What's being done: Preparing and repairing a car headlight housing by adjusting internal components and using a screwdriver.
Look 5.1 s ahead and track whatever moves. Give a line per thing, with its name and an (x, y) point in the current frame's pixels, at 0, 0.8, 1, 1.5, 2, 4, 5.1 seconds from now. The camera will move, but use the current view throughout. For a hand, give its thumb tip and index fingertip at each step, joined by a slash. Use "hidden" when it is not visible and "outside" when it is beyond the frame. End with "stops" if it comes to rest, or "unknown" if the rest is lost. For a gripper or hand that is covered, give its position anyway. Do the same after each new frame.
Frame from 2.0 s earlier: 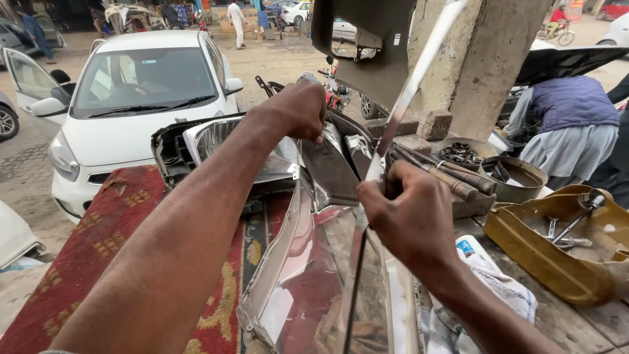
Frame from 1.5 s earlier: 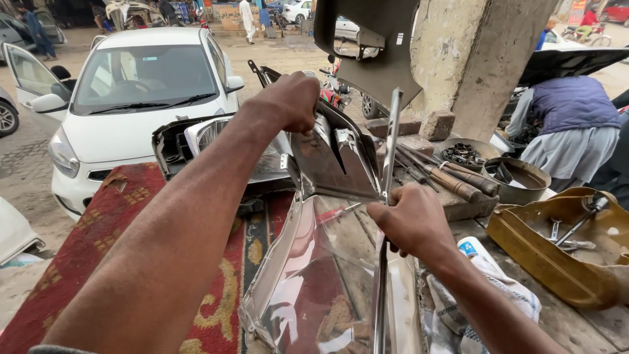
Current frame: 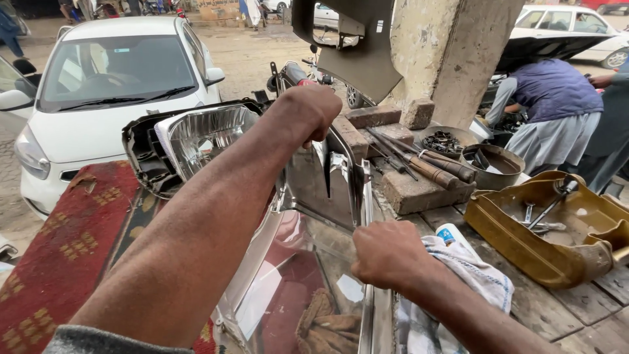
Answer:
long chrome trim strip: (368, 270) (367, 278) (367, 278) (355, 270) (362, 275) (351, 294) (359, 273)
triangular chrome headlight insert: (324, 177) (327, 183) (327, 182) (314, 167) (310, 164) (306, 194) (325, 183)
left hand: (315, 126)/(312, 139) (304, 148)/(307, 142) (305, 148)/(306, 143) (294, 133)/(299, 127) (289, 131)/(293, 126) (297, 137)/(299, 133) (313, 153)/(314, 142)
right hand: (370, 259)/(371, 267) (348, 273)/(379, 278) (348, 269)/(366, 264) (359, 256)/(360, 258) (358, 255)/(358, 265) (346, 268)/(346, 274) (324, 202)/(356, 152)

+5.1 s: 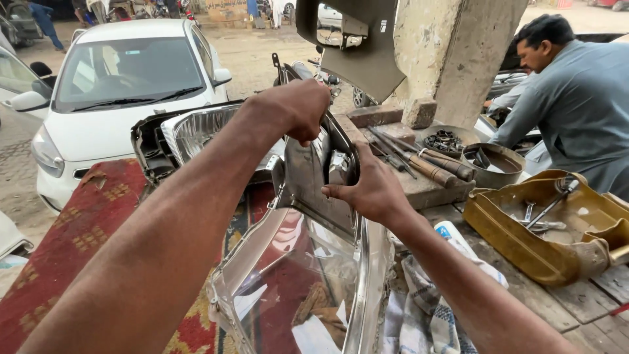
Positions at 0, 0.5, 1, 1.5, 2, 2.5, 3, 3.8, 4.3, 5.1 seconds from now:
long chrome trim strip: (362, 275) (362, 275) (362, 275) (362, 275) (362, 275) (362, 275) (344, 237) (296, 249) (281, 251) (301, 253)
triangular chrome headlight insert: (319, 177) (313, 162) (311, 159) (301, 162) (297, 153) (273, 142) (265, 129) (258, 121) (256, 121) (269, 128)
left hand: (309, 148)/(310, 138) (294, 106)/(297, 98) (275, 165)/(272, 157) (267, 154)/(260, 154) (267, 157)/(263, 161) (236, 146)/(235, 153) (231, 141)/(224, 152) (216, 136)/(215, 142) (213, 134)/(213, 141) (227, 139)/(226, 145)
right hand: (317, 194)/(350, 146) (315, 174)/(348, 151) (313, 171)/(347, 150) (298, 174)/(329, 148) (308, 157)/(334, 147) (331, 212)/(360, 221) (345, 247)/(344, 248) (287, 218)/(305, 201) (277, 227)/(289, 192) (279, 216)/(301, 196)

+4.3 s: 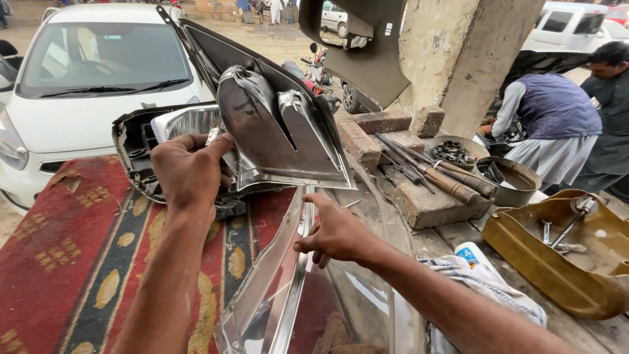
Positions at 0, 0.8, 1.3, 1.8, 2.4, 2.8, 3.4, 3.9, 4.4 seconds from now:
long chrome trim strip: (298, 275) (319, 276) (314, 275) (289, 274) (293, 275) (292, 275) (277, 273) (279, 270) (274, 271)
triangular chrome headlight insert: (275, 123) (291, 132) (298, 136) (299, 137) (304, 140) (314, 146) (317, 151) (317, 148) (322, 151)
left hand: (224, 137)/(223, 144) (241, 143)/(239, 150) (249, 145)/(246, 152) (250, 145)/(248, 152) (256, 147)/(254, 153) (267, 151)/(265, 156) (269, 153)/(268, 156) (268, 153)/(267, 156) (273, 156)/(273, 159)
right hand: (295, 248)/(305, 205) (296, 234)/(316, 209) (304, 224)/(313, 214) (301, 224)/(300, 207) (295, 220)/(312, 230) (296, 231)/(311, 234) (288, 220)/(305, 238) (288, 221)/(302, 237) (286, 214)/(301, 238)

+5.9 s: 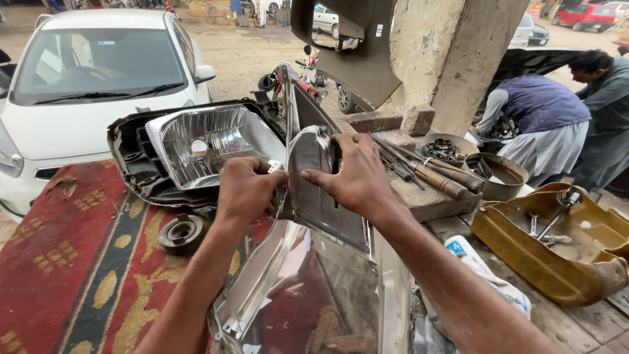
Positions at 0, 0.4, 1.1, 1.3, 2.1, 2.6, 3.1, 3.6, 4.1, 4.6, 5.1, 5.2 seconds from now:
triangular chrome headlight insert: (319, 177) (339, 187) (343, 190) (339, 197) (336, 212) stops
left hand: (287, 176)/(284, 181) (307, 178)/(302, 184) (298, 197)/(295, 183) (293, 204)/(296, 187) (295, 213)/(294, 190) (295, 213)/(292, 188) (296, 211)/(295, 187) (303, 209)/(294, 187) (303, 212)/(296, 188) (304, 212)/(299, 186) (308, 213)/(297, 186) (310, 215)/(302, 191)
right hand: (304, 176)/(334, 140) (323, 176)/(349, 140) (327, 183)/(347, 150) (322, 188)/(343, 154) (323, 196)/(342, 172) (323, 198)/(340, 171) (326, 194)/(357, 155) (332, 204)/(339, 165) (323, 192)/(331, 185) (325, 187)/(332, 181) stops

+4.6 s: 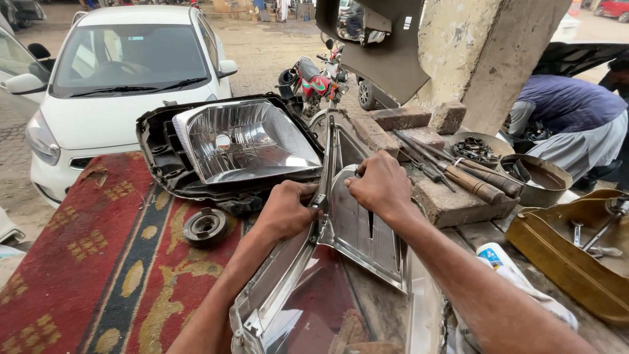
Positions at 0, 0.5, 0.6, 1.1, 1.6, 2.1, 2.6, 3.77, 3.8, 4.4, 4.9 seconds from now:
long chrome trim strip: (285, 275) (285, 275) (285, 275) (285, 274) (243, 209) (230, 216) (178, 197) (181, 207) (179, 206) (194, 204) (187, 207)
triangular chrome headlight insert: (359, 216) (361, 217) (361, 216) (359, 208) (345, 161) (344, 178) (317, 190) (325, 193) stops
clear headlight lens cover: (339, 283) (339, 283) (339, 283) (338, 276) (297, 228) (285, 248) (253, 248) (251, 263) (248, 262) stops
red-handled screwdriver: hidden hidden hidden hidden hidden hidden hidden (430, 257) (430, 255) (447, 266) (447, 266)
left hand: (328, 212)/(323, 185) (332, 213)/(320, 184) (333, 215)/(325, 189) (322, 218)/(323, 203) (302, 162)/(310, 143) (296, 162)/(292, 158) (290, 161)/(277, 159) (298, 166)/(284, 168) (296, 166)/(282, 169) (295, 168)/(287, 173) (291, 173)/(288, 177)
right hand: (349, 187)/(356, 180) (349, 185)/(358, 178) (348, 185)/(358, 179) (345, 178)/(382, 148) (342, 134)/(391, 126) (344, 156)/(379, 151) (377, 174)/(367, 186) (379, 238)/(383, 232) (381, 238)/(384, 233) (417, 201)/(413, 206) (398, 220)/(399, 217)

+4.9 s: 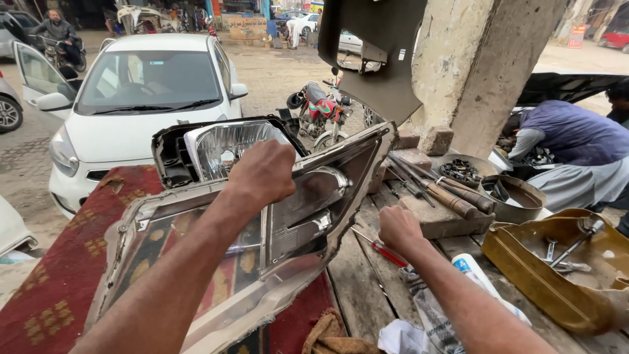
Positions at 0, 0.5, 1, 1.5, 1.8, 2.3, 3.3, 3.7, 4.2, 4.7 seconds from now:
long chrome trim strip: (192, 205) (191, 203) (192, 203) (188, 204) (186, 205) (185, 205) (182, 206) (181, 207) (182, 207) (177, 202)
triangular chrome headlight insert: (310, 202) (312, 201) (309, 205) (303, 208) stops
right hand: (386, 233)/(387, 231) (383, 207)/(380, 210) (321, 168)/(317, 161) (306, 171)/(306, 164) (301, 168)/(304, 161) (300, 169)/(303, 162) (294, 168)/(298, 162) (295, 171)/(298, 163) (304, 175)/(303, 167) (307, 182)/(307, 175)

